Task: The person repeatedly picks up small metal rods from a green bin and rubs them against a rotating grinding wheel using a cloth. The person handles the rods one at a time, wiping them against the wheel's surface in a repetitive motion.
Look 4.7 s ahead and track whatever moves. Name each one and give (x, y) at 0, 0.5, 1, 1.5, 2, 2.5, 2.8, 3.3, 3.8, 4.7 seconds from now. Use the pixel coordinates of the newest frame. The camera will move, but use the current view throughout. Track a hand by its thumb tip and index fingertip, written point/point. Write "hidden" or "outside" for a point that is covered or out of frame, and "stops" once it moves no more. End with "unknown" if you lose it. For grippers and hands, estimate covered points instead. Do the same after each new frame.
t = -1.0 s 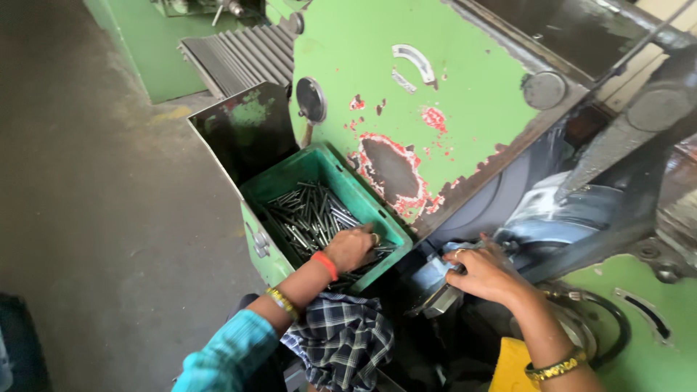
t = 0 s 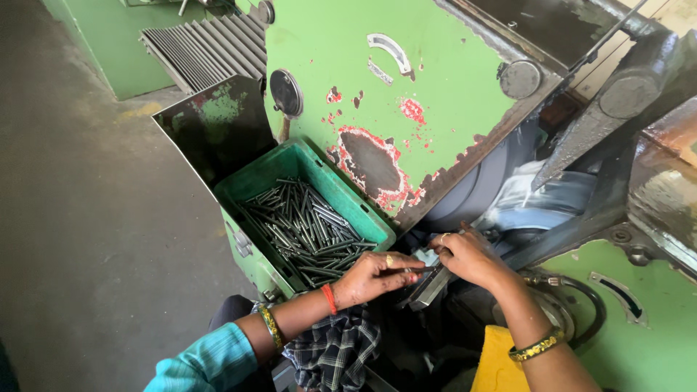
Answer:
small metal rod: hidden hidden hidden (366, 244) (422, 271) (419, 288) hidden hidden hidden hidden
left hand: (411, 280)/(423, 266) (411, 275)/(432, 269) (343, 237)/(347, 231) (359, 237)/(358, 231) (406, 273)/(417, 263) (414, 296)/(428, 285) (415, 292)/(422, 280) (385, 250)/(400, 238) (346, 246)/(346, 245) (389, 259)/(406, 244)
right hand: (442, 255)/(433, 247) (419, 289)/(416, 259) (431, 267)/(428, 247) (436, 263)/(432, 248) (441, 257)/(435, 247) (438, 255)/(431, 242) (428, 276)/(420, 246) (425, 284)/(420, 260) (436, 268)/(433, 252) (440, 256)/(434, 249)

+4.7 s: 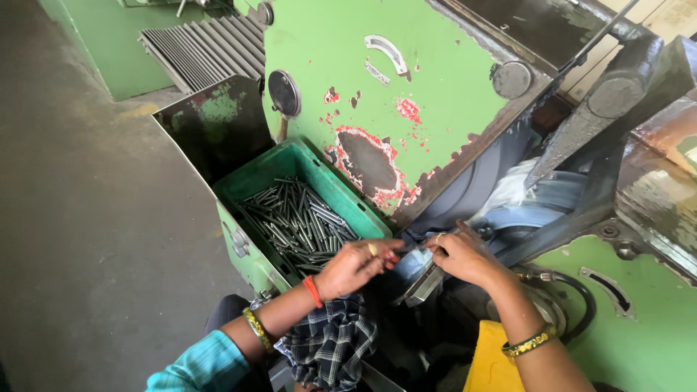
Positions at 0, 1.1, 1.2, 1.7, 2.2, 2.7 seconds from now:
small metal rod: hidden hidden hidden hidden (349, 242) (400, 257)
left hand: (385, 257)/(402, 243) (371, 259)/(389, 241) (349, 244)/(362, 226) (328, 253)/(325, 252) (336, 246)/(331, 242) (393, 273)/(396, 257)
right hand: (436, 255)/(430, 248) (417, 280)/(417, 261) (419, 277)/(417, 258) (424, 269)/(422, 252) (426, 265)/(424, 250) (431, 258)/(429, 245)

